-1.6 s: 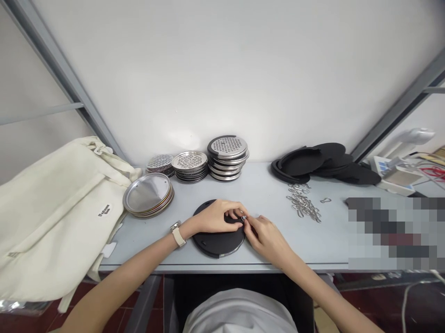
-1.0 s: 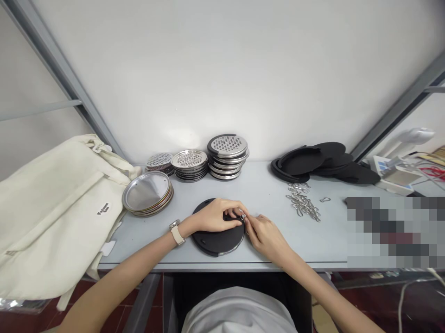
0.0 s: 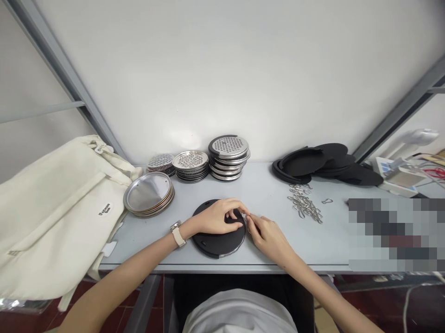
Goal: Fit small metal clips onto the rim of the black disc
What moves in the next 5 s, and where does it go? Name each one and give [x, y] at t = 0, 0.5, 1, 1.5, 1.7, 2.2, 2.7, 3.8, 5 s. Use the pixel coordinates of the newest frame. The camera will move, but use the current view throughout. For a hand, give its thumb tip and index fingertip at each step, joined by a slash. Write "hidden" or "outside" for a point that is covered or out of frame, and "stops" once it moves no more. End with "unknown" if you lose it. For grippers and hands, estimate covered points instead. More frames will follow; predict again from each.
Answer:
right hand: [248, 219]/[245, 228] [245, 222]/[252, 236] [246, 223]/[251, 237] [246, 224]/[251, 236] [247, 224]/[250, 237] [247, 223]/[250, 236] [246, 223]/[249, 236] [252, 220]/[254, 230] [252, 220]/[256, 232]

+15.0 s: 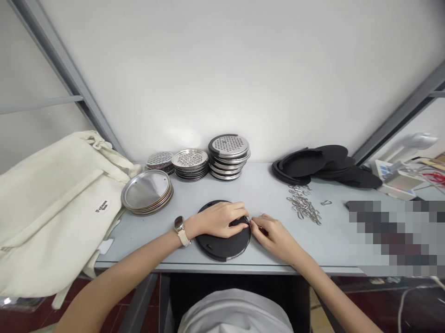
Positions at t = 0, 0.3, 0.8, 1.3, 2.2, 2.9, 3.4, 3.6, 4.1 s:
left hand: [245, 226]/[247, 222] [244, 226]/[248, 222] [245, 226]/[248, 221] [245, 226]/[249, 222] [245, 226]/[249, 220] [246, 226]/[248, 221] [246, 226]/[248, 221] [246, 226]/[249, 220] [247, 226]/[256, 221]

